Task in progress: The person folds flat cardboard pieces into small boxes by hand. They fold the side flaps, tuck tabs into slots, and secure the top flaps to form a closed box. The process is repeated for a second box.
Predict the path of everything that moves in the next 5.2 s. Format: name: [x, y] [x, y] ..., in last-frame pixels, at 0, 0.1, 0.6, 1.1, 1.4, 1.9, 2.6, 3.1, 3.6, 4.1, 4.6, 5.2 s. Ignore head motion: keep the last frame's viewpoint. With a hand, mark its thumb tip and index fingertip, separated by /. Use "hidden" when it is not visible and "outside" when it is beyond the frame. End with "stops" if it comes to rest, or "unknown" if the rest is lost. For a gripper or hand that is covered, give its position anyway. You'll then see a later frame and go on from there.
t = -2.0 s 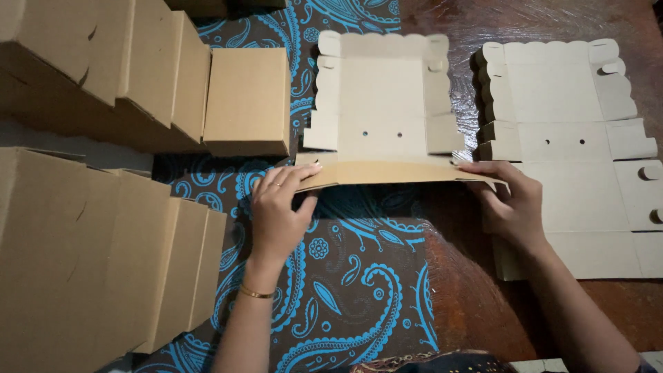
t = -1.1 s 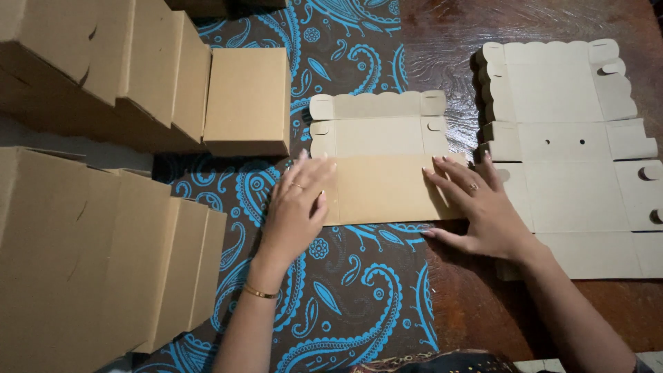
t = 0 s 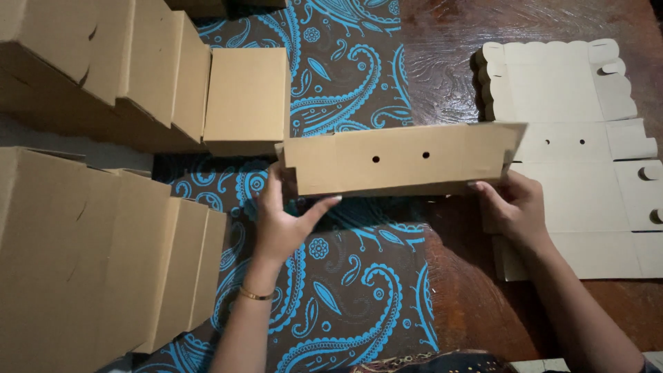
scalloped cardboard box blank: [399, 161] [397, 156] [385, 163] [385, 164] [392, 166] [396, 176] [388, 158] [389, 152] [385, 141] [385, 119] [380, 112] [381, 114]
left hand: [335, 199]/[298, 158] [335, 193]/[302, 162] [339, 194]/[293, 146] [350, 205]/[302, 146] [355, 218]/[314, 141] [338, 199]/[312, 157] [340, 194]/[319, 151] [360, 211]/[328, 156] [339, 194]/[313, 145] [325, 192]/[323, 150] [319, 194]/[329, 203] [368, 226]/[366, 187]
right hand: [479, 184]/[481, 183] [473, 180]/[492, 198] [454, 182]/[494, 140] [443, 202]/[474, 147] [439, 215]/[458, 161] [474, 179]/[467, 183] [453, 185]/[436, 170] [424, 207]/[443, 150] [425, 205]/[426, 174] [428, 191]/[441, 131] [478, 185]/[461, 171] [419, 226]/[412, 188]

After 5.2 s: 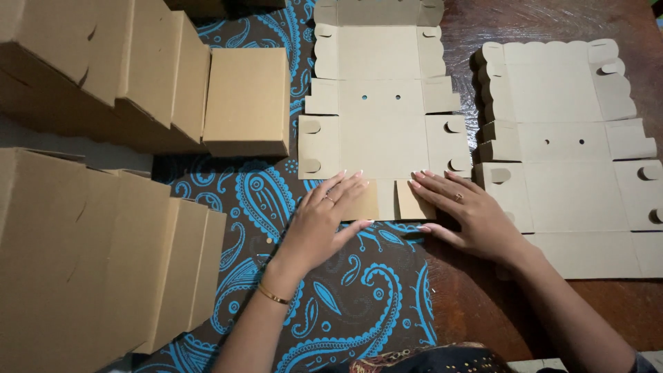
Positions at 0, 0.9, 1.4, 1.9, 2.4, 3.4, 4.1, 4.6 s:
scalloped cardboard box blank: [381, 114] [379, 134] [377, 134] [380, 146] [380, 168] [384, 174] [388, 197] [388, 197]
left hand: [368, 226]/[365, 187] [374, 231]/[331, 167] [370, 220]/[351, 158] [374, 230]/[365, 222] [375, 219]/[366, 191] [366, 218]/[368, 180] [364, 207]/[367, 203] [360, 171]/[321, 124]
right hand: [419, 226]/[412, 188] [416, 225]/[447, 155] [413, 225]/[426, 170] [412, 229]/[413, 219] [412, 233]/[415, 208] [407, 229]/[422, 160] [417, 203]/[419, 200] [403, 180]/[441, 125]

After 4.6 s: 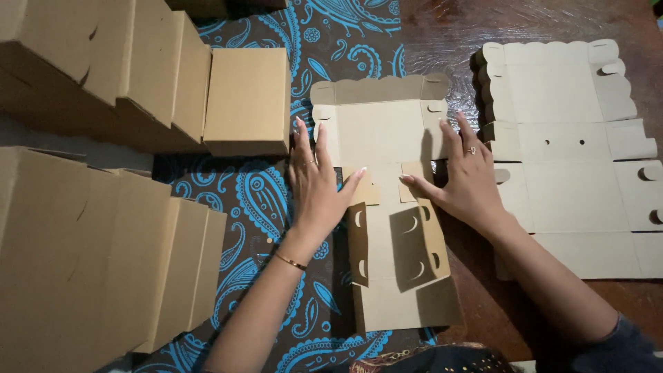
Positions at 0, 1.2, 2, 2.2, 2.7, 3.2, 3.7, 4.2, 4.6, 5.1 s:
scalloped cardboard box blank: [388, 197] [390, 217] [391, 217] [392, 217] [395, 217] [396, 220] [398, 221] [405, 194] [376, 160] [415, 135]
left hand: [361, 171]/[321, 124] [361, 170]/[354, 165] [375, 173]/[351, 118] [383, 141]/[355, 115] [347, 119]/[342, 107] [348, 123]/[350, 103] [351, 122]/[355, 103] [382, 136]/[382, 122] [323, 124]/[321, 112] [383, 142]/[360, 104]
right hand: [404, 180]/[442, 125] [409, 174]/[406, 160] [411, 174]/[419, 129] [413, 174]/[421, 120] [425, 166]/[474, 99] [428, 162]/[449, 105] [428, 167]/[445, 109] [456, 137]/[502, 91] [414, 173]/[415, 192] [439, 131]/[438, 128]

